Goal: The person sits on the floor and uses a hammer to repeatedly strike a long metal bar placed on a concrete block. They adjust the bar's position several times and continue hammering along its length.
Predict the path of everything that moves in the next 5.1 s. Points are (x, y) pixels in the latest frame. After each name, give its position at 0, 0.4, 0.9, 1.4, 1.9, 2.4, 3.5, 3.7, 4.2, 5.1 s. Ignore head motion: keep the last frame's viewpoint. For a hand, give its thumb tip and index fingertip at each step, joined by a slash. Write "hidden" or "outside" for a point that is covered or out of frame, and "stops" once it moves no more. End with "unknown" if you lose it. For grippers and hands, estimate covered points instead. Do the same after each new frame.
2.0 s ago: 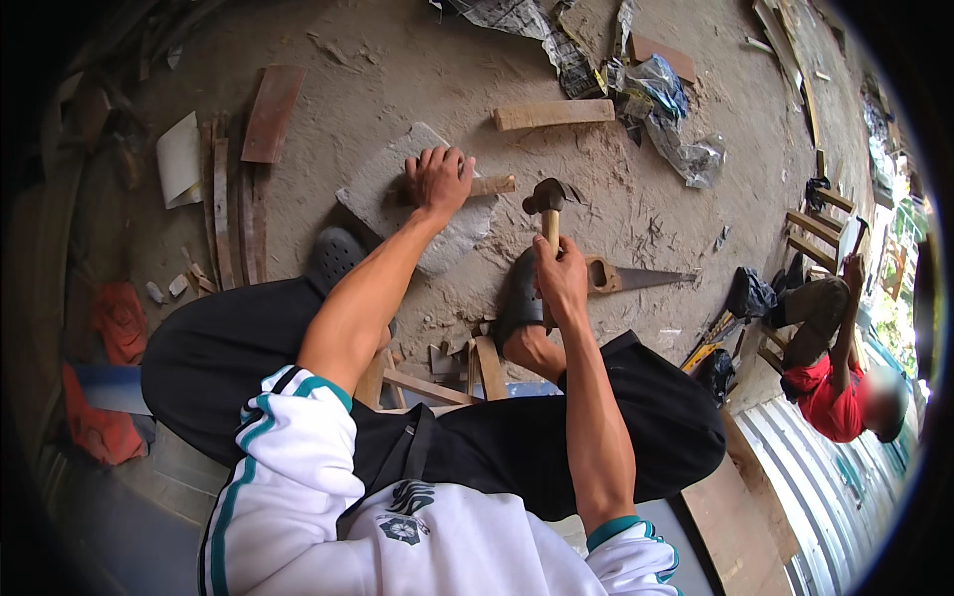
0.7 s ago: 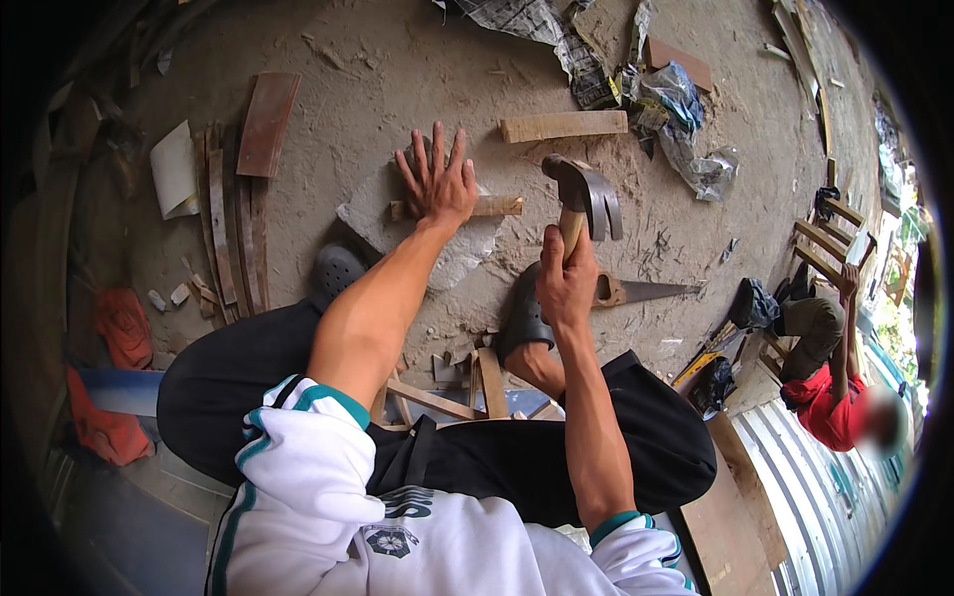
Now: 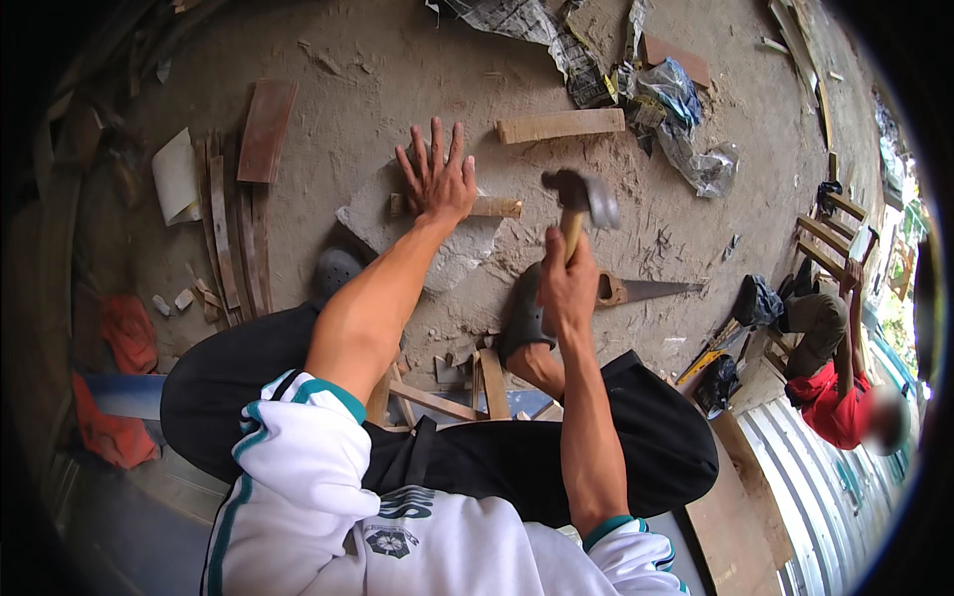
claw hammer with wooden handle: (571, 235) (570, 235) (568, 241) (540, 248) (596, 229) (583, 224) (579, 233) (564, 236) (553, 256) (588, 250)
right hand: (551, 234)/(550, 248) (552, 230)/(546, 248) (539, 238)/(538, 253) (530, 251)/(533, 263) (596, 211)/(574, 236) (572, 209)/(570, 240) (561, 229)/(558, 238) (552, 234)/(554, 245) (526, 252)/(542, 244) (570, 246)/(566, 262)

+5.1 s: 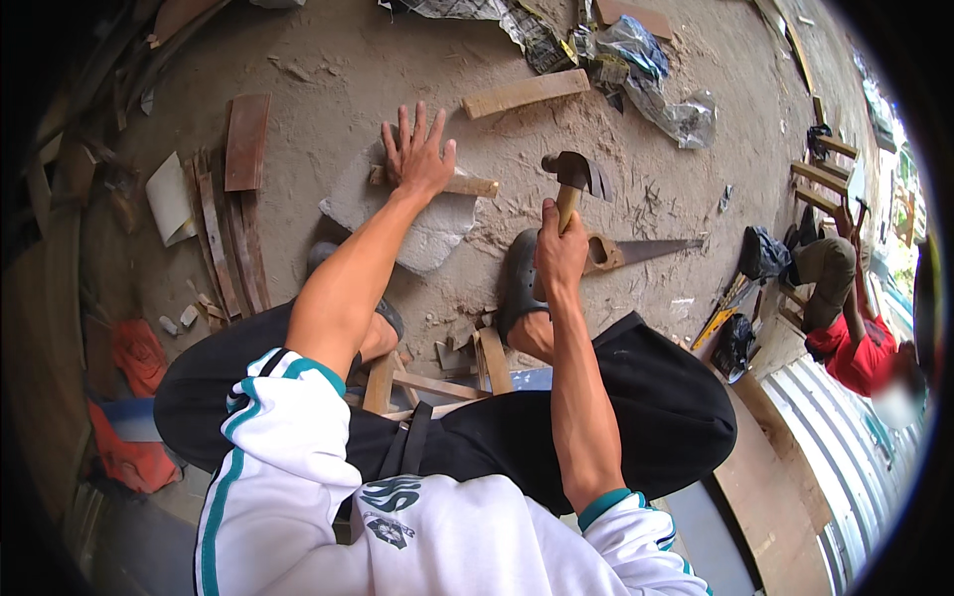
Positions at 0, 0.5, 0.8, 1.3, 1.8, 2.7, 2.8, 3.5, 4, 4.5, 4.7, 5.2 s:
claw hammer with wooden handle: (568, 209) (526, 272) (505, 289) (508, 271) (532, 268) (543, 205) (549, 202) (551, 216) (543, 149) (552, 190) (552, 221) (551, 197)
short wooden bar: (434, 182) (427, 215) (428, 219) (430, 220) stops
left hand: (453, 145)/(440, 111) (450, 177)/(437, 143) (449, 178)/(435, 144) (447, 182)/(435, 146) (448, 182)/(436, 146) (448, 182)/(436, 147) (449, 182)/(437, 146) (447, 187)/(441, 145) (449, 188)/(442, 143) (451, 192)/(442, 144) (453, 190)/(442, 143) (453, 185)/(439, 142)
right hand: (548, 206)/(548, 225) (515, 271)/(520, 285) (503, 302)/(513, 288) (518, 271)/(520, 250) (542, 271)/(545, 252) (547, 215)/(552, 197) (552, 218)/(557, 200) (549, 214)/(552, 195) (541, 171)/(551, 155) (551, 205)/(559, 185) (551, 227)/(559, 208) (556, 170)/(548, 206)

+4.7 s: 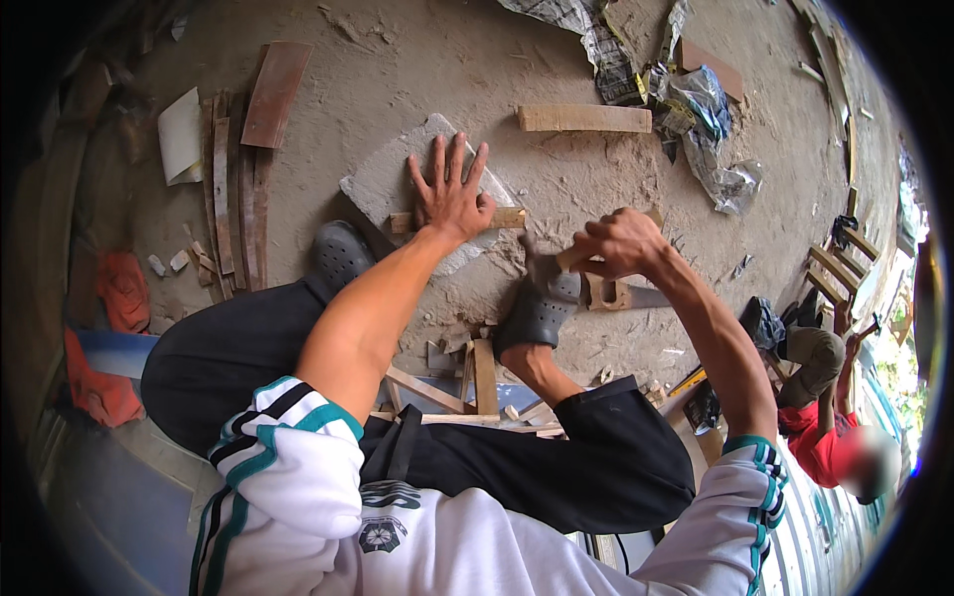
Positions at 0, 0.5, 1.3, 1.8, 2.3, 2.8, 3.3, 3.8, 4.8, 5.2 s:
claw hammer with wooden handle: (577, 255) (583, 231) (576, 245) (590, 259) (605, 277) (560, 272) (549, 272) (584, 246) (565, 251) (599, 243)
short wooden bar: (458, 221) (457, 218) (455, 219) (456, 216) (455, 217) (456, 214) (458, 213) (464, 209) (469, 205) (471, 203)
left hand: (482, 194)/(483, 144) (483, 189)/(480, 141) (484, 184)/(482, 141) (486, 182)/(491, 141) (485, 182)/(491, 143) (487, 182)/(497, 142) (491, 181)/(501, 144) (498, 180)/(509, 142) unknown
right hand: (575, 261)/(587, 243) (595, 205)/(577, 239) (587, 211)/(575, 251) (601, 230)/(577, 267) (616, 260)/(582, 285) (572, 250)/(552, 289) (548, 255)/(552, 291) (574, 229)/(576, 273) (560, 243)/(554, 277) (593, 220)/(586, 265)

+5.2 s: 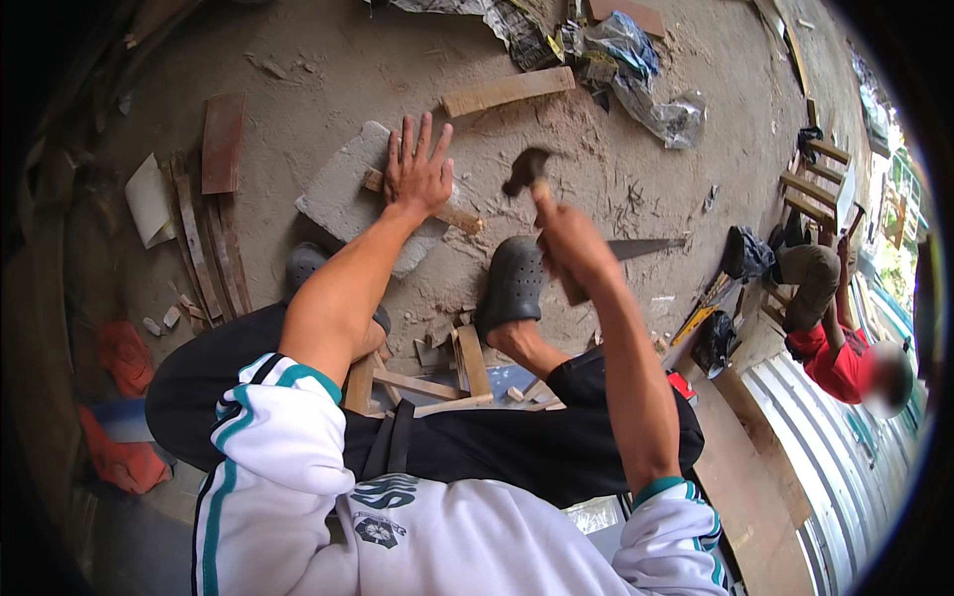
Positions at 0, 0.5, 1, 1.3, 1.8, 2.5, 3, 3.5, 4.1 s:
claw hammer with wooden handle: (546, 209) (549, 201) (503, 341) (545, 351) (566, 380) (518, 488) (520, 432) (521, 371) (543, 336)
short wooden bar: (423, 201) (426, 204) (426, 195) (429, 196) (491, 209) (474, 414) (451, 367) (450, 317) (437, 269)
left hand: (449, 162)/(449, 123) (455, 162)/(457, 127) (462, 165)/(460, 135) (457, 215)/(468, 188) (491, 215)/(498, 202) (481, 445)/(490, 377) (457, 409)/(416, 358) (472, 350)/(425, 307) (480, 272)/(431, 264)
right hand: (533, 187)/(539, 233) (541, 197)/(533, 235) (500, 334)/(493, 362) (540, 344)/(527, 366) (553, 377)/(546, 390) (505, 516)/(520, 483) (509, 460)/(529, 429) (511, 398)/(555, 376) (514, 352)/(575, 344)

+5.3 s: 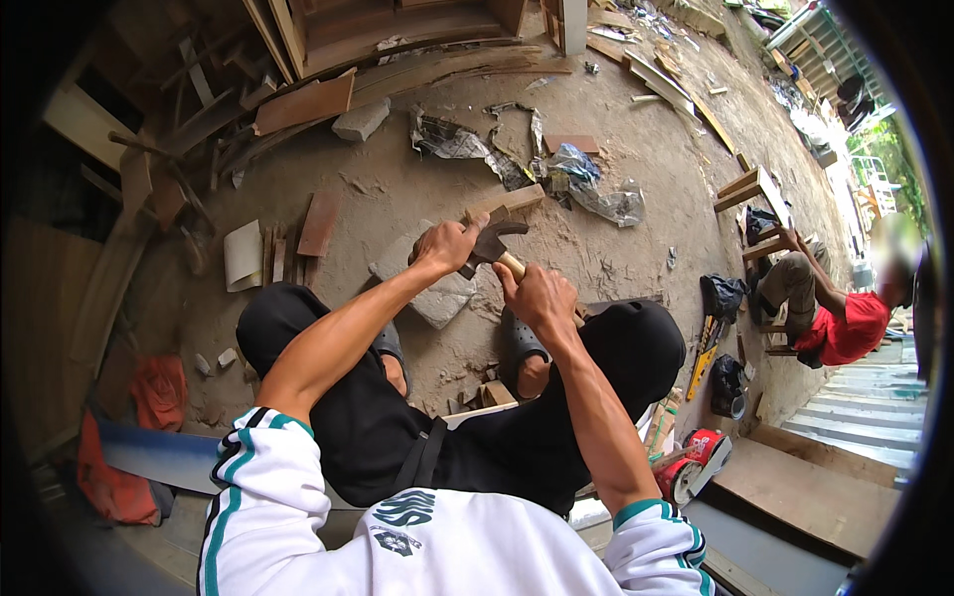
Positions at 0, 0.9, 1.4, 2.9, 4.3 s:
claw hammer with wooden handle: (514, 267) (620, 284) (603, 275) (537, 313) (514, 238)
short wooden bar: (462, 232) (467, 241) (481, 234) (454, 277) (453, 286)
left hand: (477, 213)/(461, 249) (471, 188)/(482, 233) (504, 250)/(476, 239) (473, 279)/(471, 269) (462, 273)/(469, 246)
right hand: (496, 269)/(527, 290) (603, 283)/(617, 309) (585, 281)/(589, 293) (527, 312)/(531, 323) (510, 256)/(512, 237)

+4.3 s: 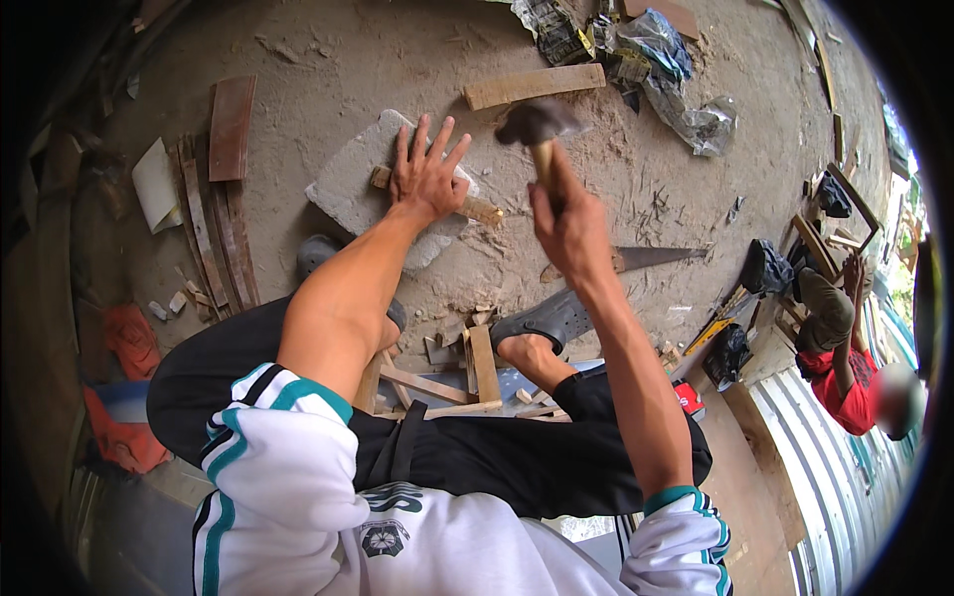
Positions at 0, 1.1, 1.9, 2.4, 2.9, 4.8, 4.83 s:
claw hammer with wooden handle: (547, 168) (568, 290) (511, 243) (501, 236) (521, 240) (511, 189) (513, 191)
short wooden bar: (437, 197) (425, 200) (412, 194) (414, 201) (414, 196) (406, 181) (406, 184)
left hand: (452, 176)/(466, 133) (438, 207)/(453, 180) (442, 181)/(438, 138) (437, 193)/(434, 140) (437, 192)/(438, 147) (421, 169)/(424, 160) (419, 166)/(422, 158)
right hand: (533, 205)/(542, 163) (554, 296)/(574, 267) (494, 256)/(512, 232) (490, 247)/(505, 238) (515, 239)/(526, 236) (514, 190)/(518, 190) (518, 188)/(524, 188)

